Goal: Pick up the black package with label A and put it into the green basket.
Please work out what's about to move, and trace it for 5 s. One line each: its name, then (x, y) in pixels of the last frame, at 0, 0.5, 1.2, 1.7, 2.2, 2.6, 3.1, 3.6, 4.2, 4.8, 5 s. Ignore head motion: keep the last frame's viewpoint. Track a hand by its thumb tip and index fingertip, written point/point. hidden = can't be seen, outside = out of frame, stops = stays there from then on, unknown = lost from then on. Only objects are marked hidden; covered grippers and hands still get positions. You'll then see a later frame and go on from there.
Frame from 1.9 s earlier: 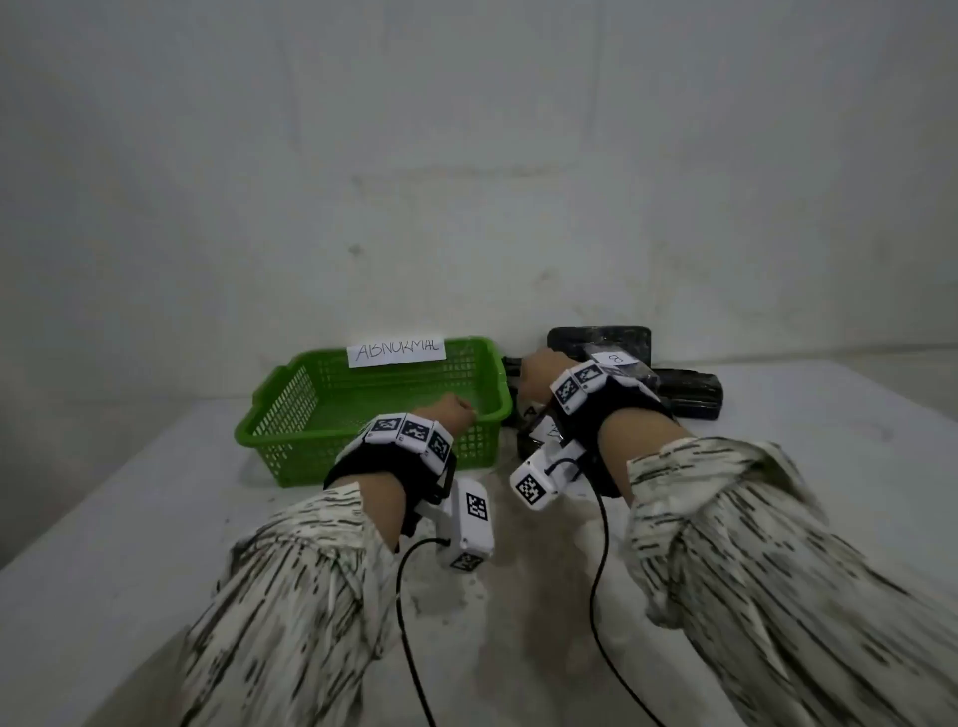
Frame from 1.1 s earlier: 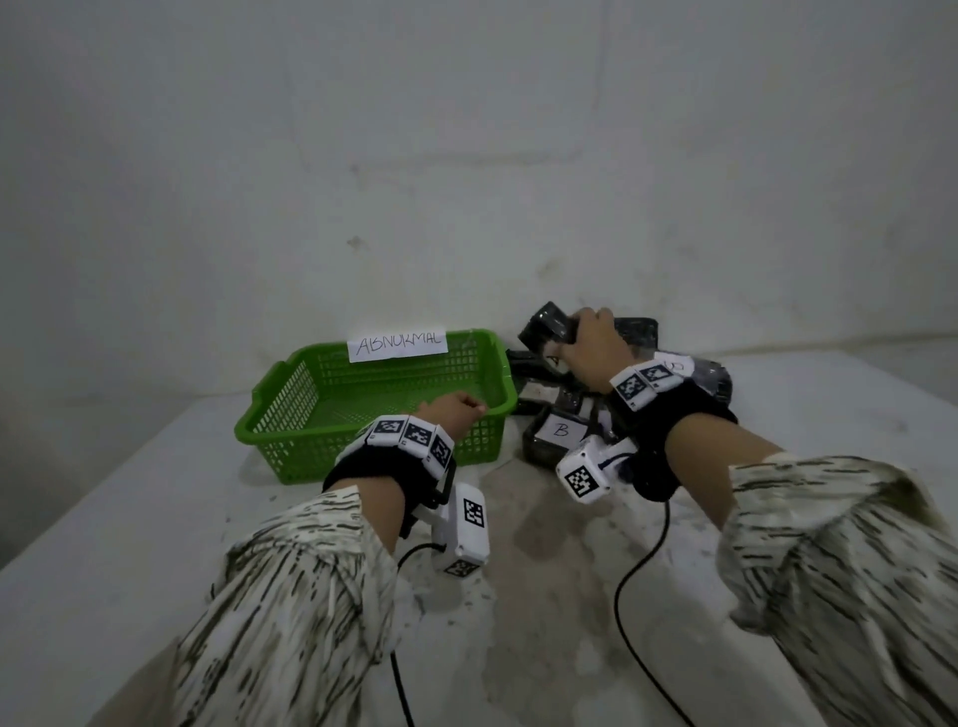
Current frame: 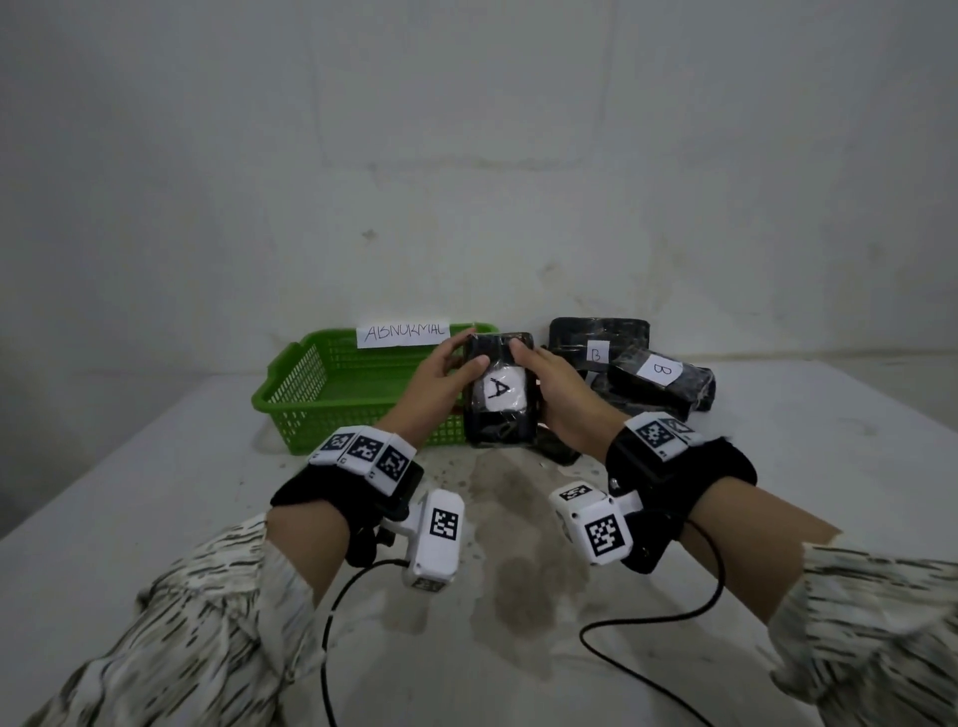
black package with label A: (500, 390) (485, 380) (495, 371) (473, 395) (487, 394) (485, 392) (484, 389) (485, 388) (478, 403) (479, 390) (478, 392)
left hand: (484, 357)/(477, 329) (473, 364)/(455, 325) (474, 395)/(461, 337) (475, 360)/(465, 357) (475, 351)/(484, 349) (472, 372)/(466, 345) (470, 390)/(453, 350) (463, 390)/(448, 346) (475, 361)/(471, 355) (476, 375)/(475, 359) (476, 385)/(475, 361)
right hand: (507, 341)/(492, 349) (476, 382)/(476, 356) (484, 409)/(495, 351) (495, 363)/(480, 345) (494, 350)/(484, 355) (484, 370)/(482, 365) (481, 399)/(481, 369) (471, 394)/(496, 351) (476, 373)/(484, 359) (473, 402)/(484, 364) (472, 410)/(480, 366)

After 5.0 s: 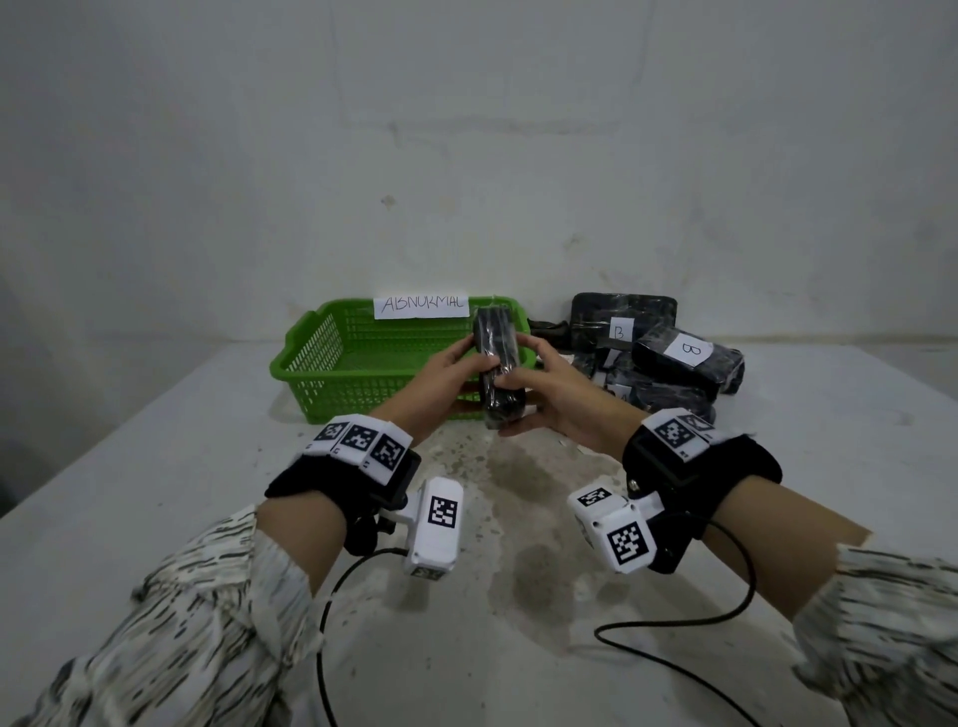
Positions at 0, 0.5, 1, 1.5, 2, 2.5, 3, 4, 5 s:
black package with label A: (500, 366) (500, 357) (510, 382) (516, 369) (508, 365) (509, 354) (502, 354) (508, 333) (508, 339)
left hand: (499, 359)/(497, 335) (477, 335)/(473, 334) (506, 336)/(506, 337) (507, 323)/(521, 334) (504, 338)/(520, 332) (510, 346)/(514, 322) (482, 307)/(488, 309) (493, 315)/(481, 315) (481, 311)/(494, 316)
right hand: (494, 384)/(503, 340) (526, 338)/(544, 299) (507, 330)/(503, 325) (520, 342)/(518, 316) (502, 364)/(514, 317) (504, 366)/(517, 314) (496, 352)/(510, 309) (501, 349)/(511, 318) (494, 321)/(493, 315)

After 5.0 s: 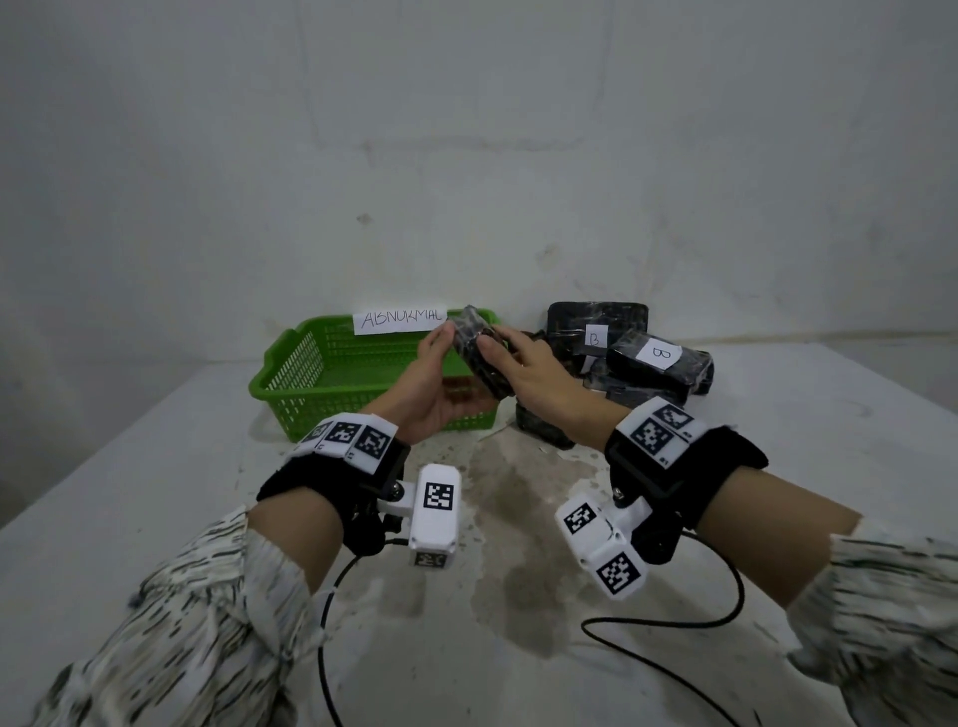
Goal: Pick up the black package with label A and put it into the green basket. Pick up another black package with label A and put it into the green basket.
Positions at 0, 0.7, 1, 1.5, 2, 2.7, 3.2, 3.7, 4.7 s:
black package with label A: (484, 351) (476, 320) (484, 300) (448, 310) (411, 313) (364, 316) (353, 333) (343, 349) (355, 359)
left hand: (456, 324)/(470, 329) (445, 298)/(478, 326) (451, 296)/(434, 306) (429, 323)/(423, 336) (397, 304)/(381, 298) (308, 326)/(291, 339) (312, 330)/(308, 345) (315, 336)/(302, 348) (503, 367)/(478, 379)
right hand: (467, 334)/(469, 328) (474, 344)/(467, 322) (526, 285)/(492, 319) (450, 301)/(464, 297) (425, 309)/(445, 298) (392, 313)/(394, 316) unknown

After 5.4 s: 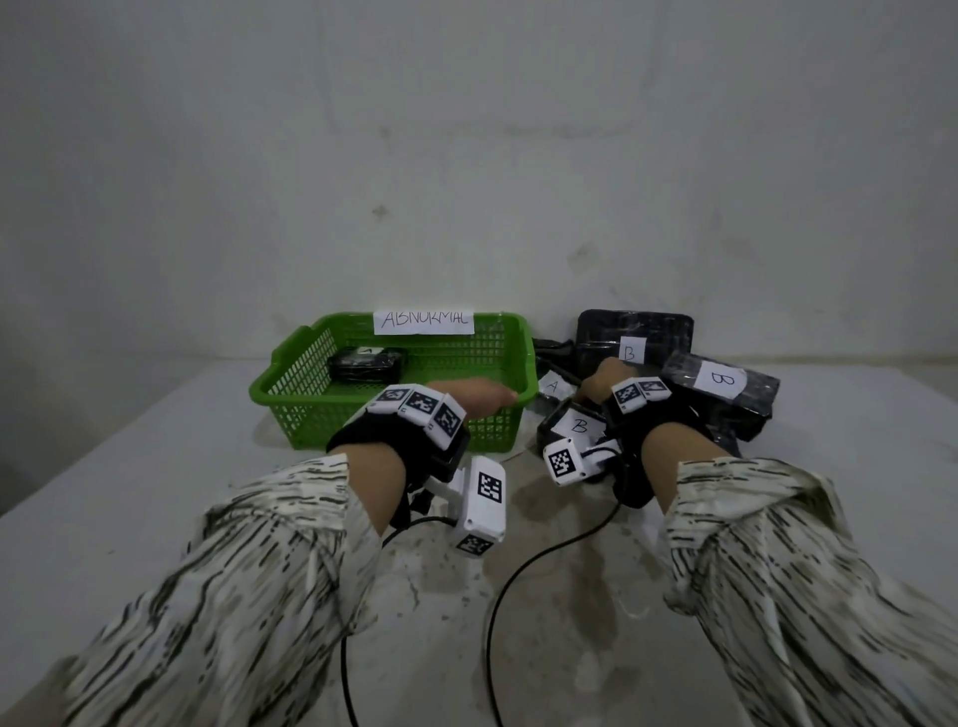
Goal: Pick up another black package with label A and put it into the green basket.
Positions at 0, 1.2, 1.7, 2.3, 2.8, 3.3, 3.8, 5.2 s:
narrow black package with label A: (555, 388) (509, 359) (520, 343) (501, 347) (499, 353) (507, 348) (510, 333) (509, 343)
left hand: (514, 399)/(508, 403) (505, 321)/(497, 293) (508, 337)/(501, 309) (484, 286)/(491, 310) (486, 320)/(495, 311) (500, 321)/(494, 299) (497, 338)/(490, 308) (500, 323)/(482, 286)
right hand: (583, 381)/(588, 390) (504, 338)/(504, 335) (509, 365)/(514, 333) (511, 323)/(515, 307) (492, 303)/(484, 327) (502, 340)/(502, 329) (494, 363)/(503, 326) (512, 344)/(512, 312)

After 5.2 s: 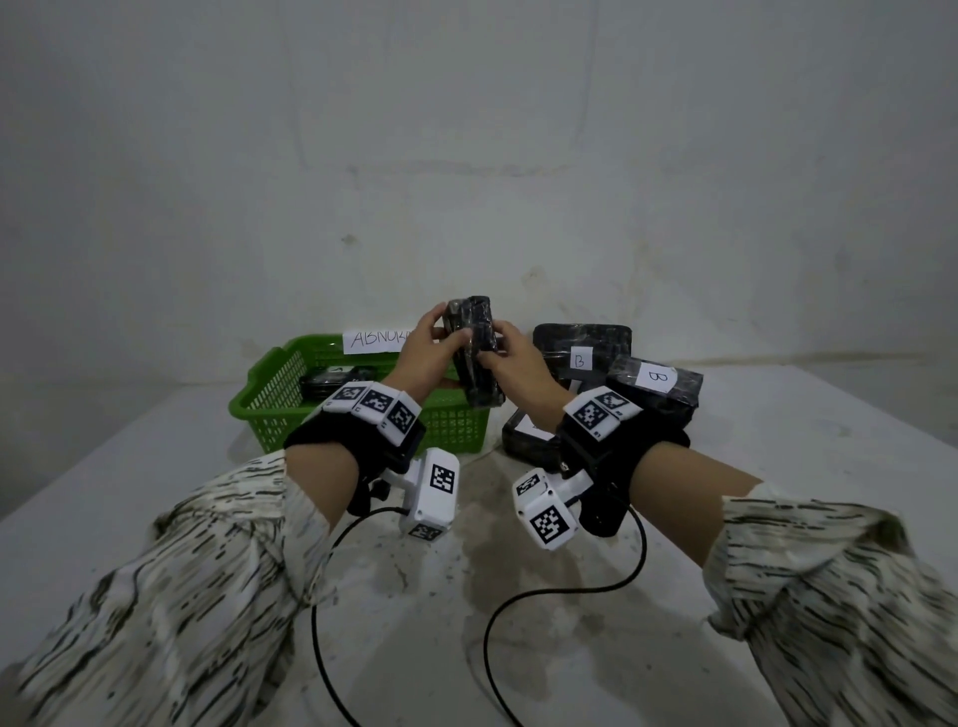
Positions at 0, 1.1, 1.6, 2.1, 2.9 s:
narrow black package with label A: (476, 351) (482, 343) (478, 348) (452, 334) (462, 325)
left hand: (468, 333)/(450, 302) (464, 305)/(455, 286) (471, 330)/(457, 293) (457, 331)/(428, 312) (466, 335)/(434, 284)
right hand: (479, 351)/(477, 324) (482, 356)/(483, 352) (481, 360)/(467, 357) (472, 345)/(468, 323) (473, 373)/(476, 344)

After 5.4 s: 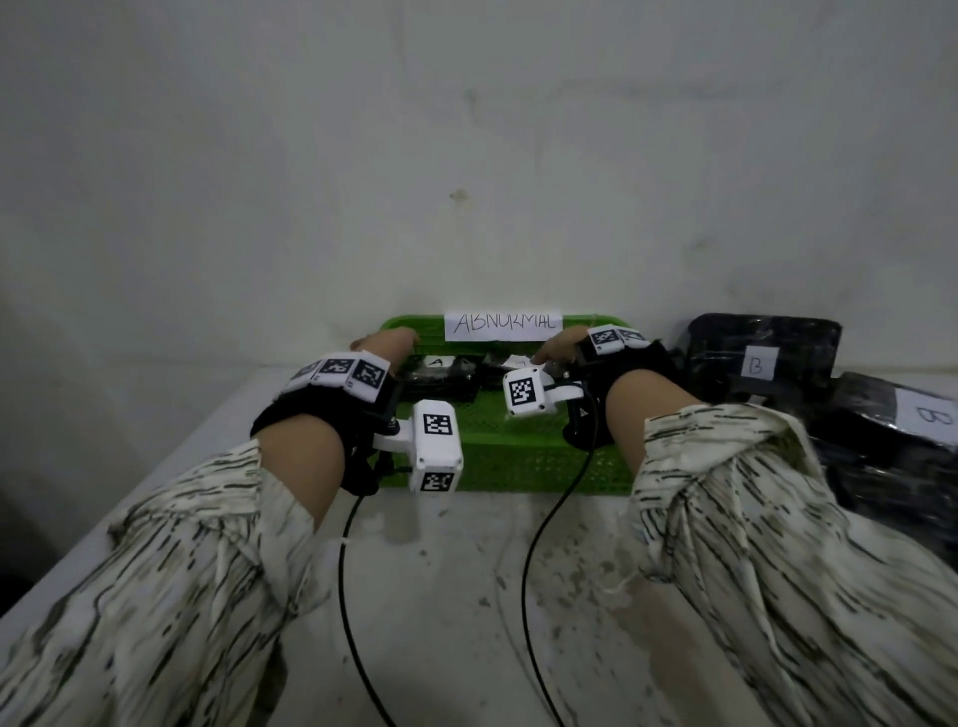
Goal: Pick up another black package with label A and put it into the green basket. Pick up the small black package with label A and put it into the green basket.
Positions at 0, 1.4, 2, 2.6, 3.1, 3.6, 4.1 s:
narrow black package with label A: (516, 369) (561, 396) stops
small black package with label A: hidden hidden hidden (747, 344) (669, 379) (681, 400) (683, 394)
thick black package with label B: (903, 424) outside outside stops
left hand: (418, 340)/(405, 346) (698, 436)/(658, 428) (700, 434)/(659, 432) (696, 429)/(651, 417) (653, 355)/(633, 335) (681, 385)/(673, 340) (681, 390)/(660, 346)
right hand: (534, 359)/(541, 372) (731, 390)/(732, 374) (717, 397)/(730, 383) (729, 348)/(764, 340) (701, 421)/(707, 388) (701, 354)/(675, 368) (691, 386)/(685, 360)

